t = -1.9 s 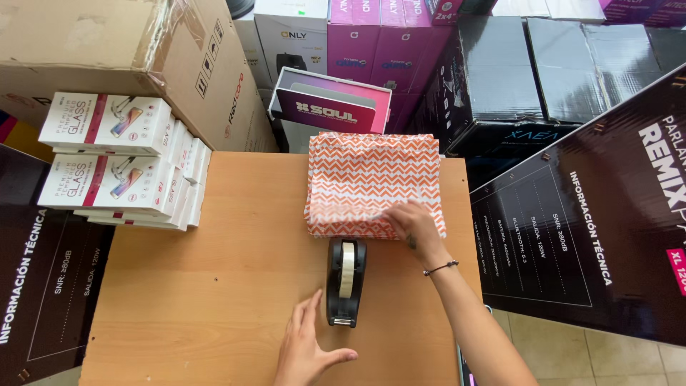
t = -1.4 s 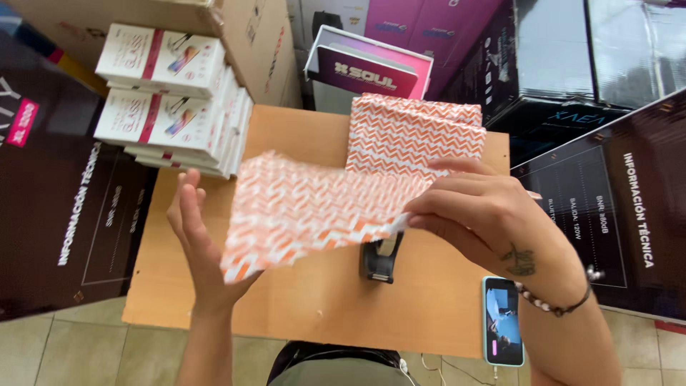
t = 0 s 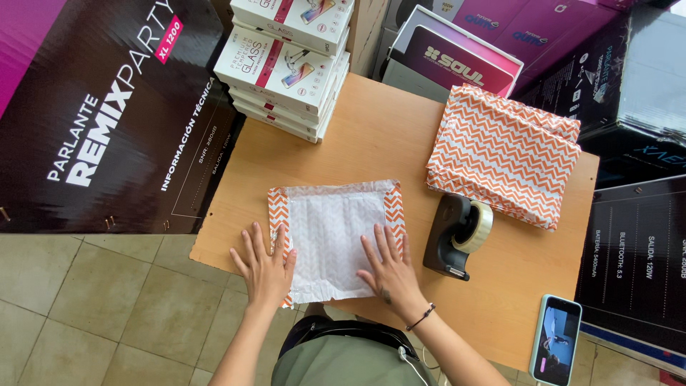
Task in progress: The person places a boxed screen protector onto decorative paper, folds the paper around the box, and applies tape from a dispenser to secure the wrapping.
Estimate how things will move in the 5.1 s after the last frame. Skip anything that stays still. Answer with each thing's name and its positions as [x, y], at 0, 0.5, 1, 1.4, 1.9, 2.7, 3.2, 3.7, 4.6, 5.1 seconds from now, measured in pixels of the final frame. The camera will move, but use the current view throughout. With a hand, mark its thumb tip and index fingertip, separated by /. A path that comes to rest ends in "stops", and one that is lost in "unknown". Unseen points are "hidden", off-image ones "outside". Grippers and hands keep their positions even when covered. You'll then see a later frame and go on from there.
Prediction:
orange chevron wrapping paper sheet: [337, 240] [336, 238] [340, 221] [325, 248] [316, 246] [317, 245] [362, 232] [358, 236] [345, 229] [348, 231]
white screen protector box: [294, 14] [294, 14] [286, 6] [369, 175] [347, 242] [344, 236] [355, 242] [366, 237] [367, 230] [370, 232]
left hand: [294, 253]/[282, 226] [320, 135]/[302, 104] [331, 51]/[325, 15] [323, 230]/[362, 224] [310, 277]/[294, 247] [300, 262]/[264, 227] [335, 246]/[337, 212] [354, 252]/[364, 236] [349, 236]/[359, 222] [350, 240]/[361, 227]
right hand: [358, 270]/[360, 238] [356, 271]/[365, 241] [361, 251]/[367, 235] [419, 239]/[395, 231] [362, 264]/[367, 252] [362, 254]/[367, 242] [357, 257]/[363, 245] [362, 276]/[355, 261] [367, 268]/[367, 258] [371, 272]/[369, 262]

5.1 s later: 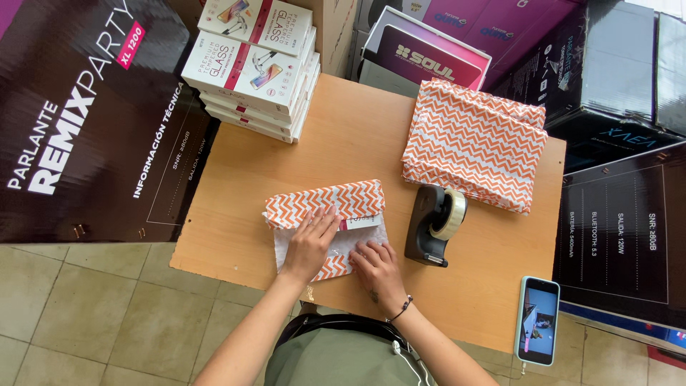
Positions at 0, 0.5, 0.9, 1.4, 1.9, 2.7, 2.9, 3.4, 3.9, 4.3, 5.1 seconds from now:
orange chevron wrapping paper sheet: [327, 223] [325, 221] [318, 219] [330, 234] [337, 237] [338, 236] [338, 236] [340, 235] [334, 235] stops
white screen protector box: [349, 223] [348, 222] [341, 218] [354, 239] [362, 236] [349, 235] [350, 236] [334, 239] [323, 237] stops
left hand: [330, 232]/[340, 218] [327, 230]/[338, 215] [321, 230]/[332, 212] [335, 247]/[347, 229] [343, 249]/[356, 228] [346, 243]/[357, 229] [346, 247]/[355, 230] [336, 255]/[315, 225] [435, 246]/[424, 244] [430, 245]/[418, 244] [434, 262]/[422, 264]
right hand: [353, 263]/[351, 253] [366, 219]/[379, 213] [361, 217]/[368, 205] [362, 253]/[380, 231] [370, 260]/[391, 236] [363, 242]/[357, 226] [362, 240]/[356, 226] [360, 239]/[351, 226] [367, 239]/[358, 226] [370, 239]/[356, 224] [369, 245]/[352, 227]

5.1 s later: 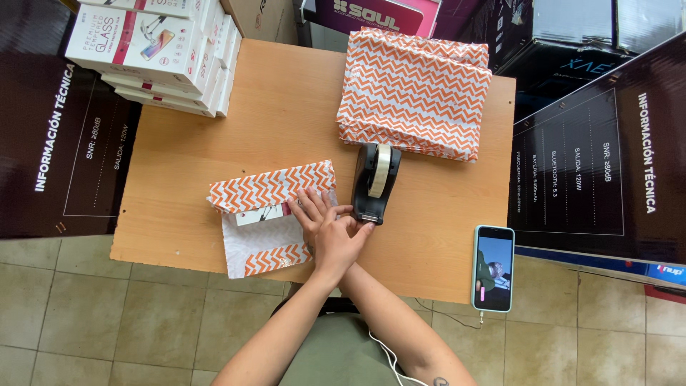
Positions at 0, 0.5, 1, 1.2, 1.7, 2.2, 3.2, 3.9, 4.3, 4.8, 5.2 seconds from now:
orange chevron wrapping paper sheet: [272, 210] [268, 211] [279, 212] [278, 211] [279, 210] [278, 207] [278, 209] [279, 211] [271, 212] [246, 210] [240, 209]
white screen protector box: [264, 214] [261, 215] [276, 213] [275, 213] [289, 211] [289, 210] [277, 212] [273, 219] [273, 219] hidden hidden
piece of clear tape: [362, 219] [348, 225] [270, 218] [268, 212] [275, 204] [276, 203] hidden hidden hidden hidden hidden
left hand: [372, 225]/[363, 230] [349, 226]/[320, 189] [284, 222]/[262, 219] [278, 216]/[265, 215] [279, 207]/[271, 203] [278, 206]/[271, 206] [270, 207]/[280, 201] [260, 283]/[269, 254] [245, 264]/[252, 260] [209, 228]/[208, 220] [231, 217]/[223, 213]
right hand: [316, 217]/[294, 201] [317, 216]/[301, 197] [302, 215]/[288, 203] [303, 214]/[291, 203] [301, 216]/[299, 196] [302, 215]/[298, 198] [301, 216]/[286, 210] [312, 266]/[313, 250] [312, 253]/[313, 249] [285, 210]/[295, 201] [274, 218]/[286, 213]

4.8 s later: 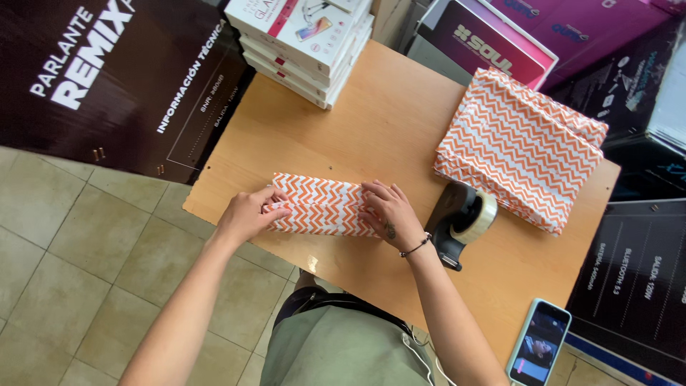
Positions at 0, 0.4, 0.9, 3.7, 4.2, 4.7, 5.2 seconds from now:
orange chevron wrapping paper sheet: [325, 206] [317, 201] [328, 188] [334, 199] [335, 199] [336, 199] [342, 200]
left hand: [288, 212]/[288, 204] [309, 208]/[303, 201] [340, 222]/[322, 202] outside [452, 256]/[445, 253] [446, 260]/[443, 261] [449, 266]/[441, 263]
right hand: [359, 218]/[371, 212] [347, 222]/[360, 221] [325, 260]/[331, 257] [356, 218]/[348, 215] [356, 220]/[349, 216] [356, 220]/[348, 216] [363, 221]/[356, 220]

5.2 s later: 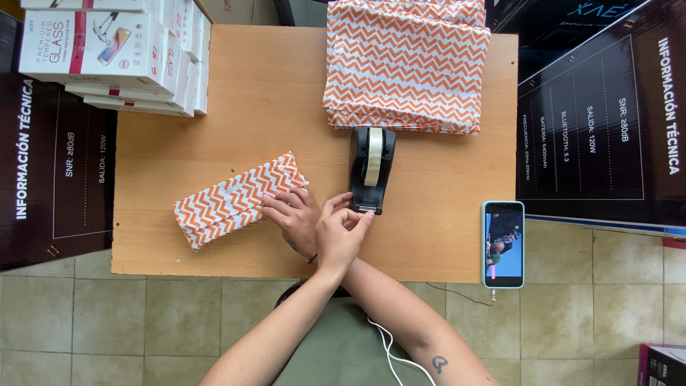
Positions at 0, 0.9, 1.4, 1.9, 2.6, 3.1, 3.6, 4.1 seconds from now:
piece of clear tape: [364, 211] [265, 217] [232, 212] [233, 209] [235, 211] hidden hidden hidden
left hand: [372, 214]/[365, 214] [275, 219]/[271, 215] [240, 213]/[226, 212] [240, 209]/[228, 212] [245, 218]/[232, 213] [255, 222]/[237, 213] stops
right hand: [272, 209]/[267, 211] [267, 227]/[262, 218] [272, 213]/[261, 200] [274, 211]/[261, 197] [276, 212]/[264, 198] [302, 230]/[297, 224] [526, 271]/[542, 274] [515, 268]/[527, 267]

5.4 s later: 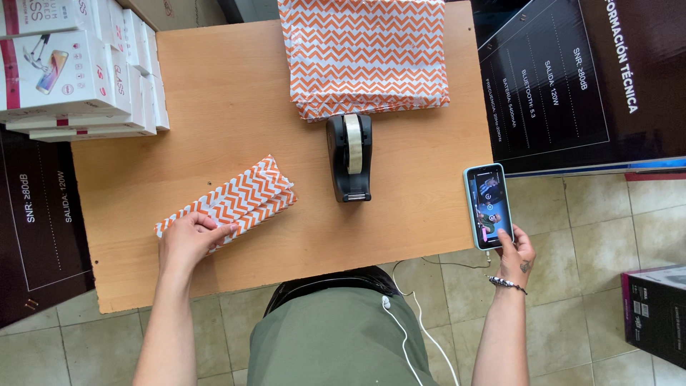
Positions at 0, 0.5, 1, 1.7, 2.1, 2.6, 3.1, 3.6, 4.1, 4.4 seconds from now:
orange chevron wrapping paper sheet: [227, 206] [226, 206] [229, 209] [238, 272] [213, 314] [206, 309] [214, 288] [207, 306] [203, 282] [197, 283]
left hand: [236, 228]/[217, 229] [250, 222]/[232, 207] [253, 227]/[206, 191] [252, 284]/[221, 269] [229, 327]/[203, 302] [205, 309]/[192, 310] [216, 292]/[205, 299] [211, 293]/[195, 305] [184, 294]/[171, 290] [170, 294]/[158, 293]
right hand: [496, 227]/[510, 221] [357, 220]/[360, 220] [276, 201]/[277, 186] [265, 276]/[256, 264] [251, 335]/[240, 306] [233, 296]/[236, 288] [251, 268]/[251, 266] [242, 321]/[231, 301] [235, 294]/[226, 288] [224, 292]/[214, 290]

